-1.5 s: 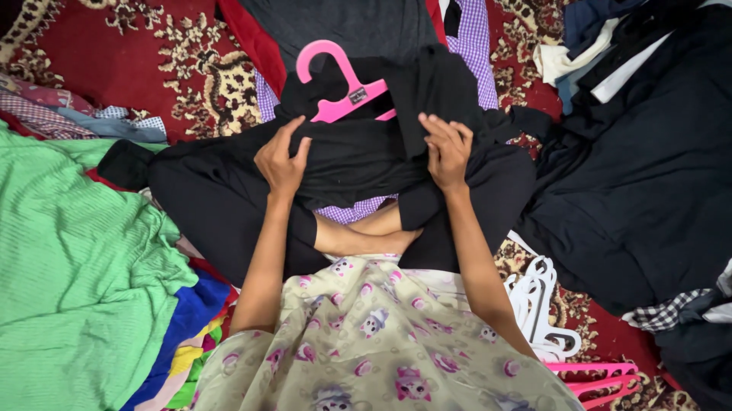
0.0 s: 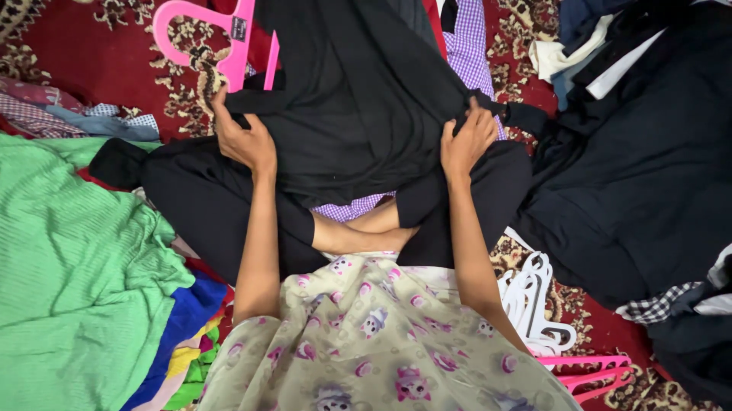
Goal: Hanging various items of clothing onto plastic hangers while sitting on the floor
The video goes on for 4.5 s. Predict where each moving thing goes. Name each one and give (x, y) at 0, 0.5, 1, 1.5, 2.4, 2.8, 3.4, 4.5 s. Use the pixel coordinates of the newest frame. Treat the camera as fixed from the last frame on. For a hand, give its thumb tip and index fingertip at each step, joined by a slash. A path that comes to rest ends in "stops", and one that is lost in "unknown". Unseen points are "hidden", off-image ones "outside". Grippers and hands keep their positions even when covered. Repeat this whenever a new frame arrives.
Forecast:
pink plastic hanger: (234, 32) (273, 41) (279, 47) (327, 76) (365, 109) (373, 89) (370, 113) (261, 49)
black long-sleeved top: (349, 120) (350, 119) (350, 118) (368, 133) (361, 151) (342, 146) (359, 156) (350, 122)
left hand: (237, 108)/(225, 85) (255, 107)/(251, 92) (259, 106)/(257, 94) (284, 118)/(287, 111) (317, 151)/(323, 157) (254, 123)/(245, 106) (321, 129)/(310, 125) (234, 109)/(226, 104)
right hand: (454, 122)/(471, 99) (443, 121)/(445, 108) (428, 138)/(442, 145) (470, 125)/(488, 123) (408, 113)/(408, 111) (426, 102)/(426, 103) (419, 111)/(412, 100) (411, 115)/(437, 85)

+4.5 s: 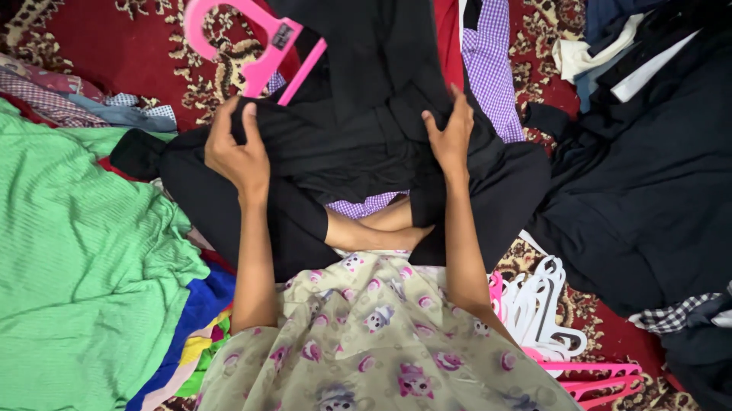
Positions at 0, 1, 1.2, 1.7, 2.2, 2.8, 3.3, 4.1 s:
pink plastic hanger: (278, 43) (286, 43) (296, 47) (298, 50) (339, 94) outside outside outside
black long-sleeved top: (364, 120) (341, 126) (344, 128) (343, 131) (378, 129) outside outside outside
left hand: (248, 104)/(241, 98) (262, 100)/(252, 96) (268, 102)/(260, 97) (267, 104)/(259, 100) (291, 115)/(287, 106) outside outside outside
right hand: (425, 114)/(453, 84) (371, 166)/(365, 159) (340, 181)/(365, 147) (381, 194)/(389, 178) (464, 101)/(494, 49) outside outside outside

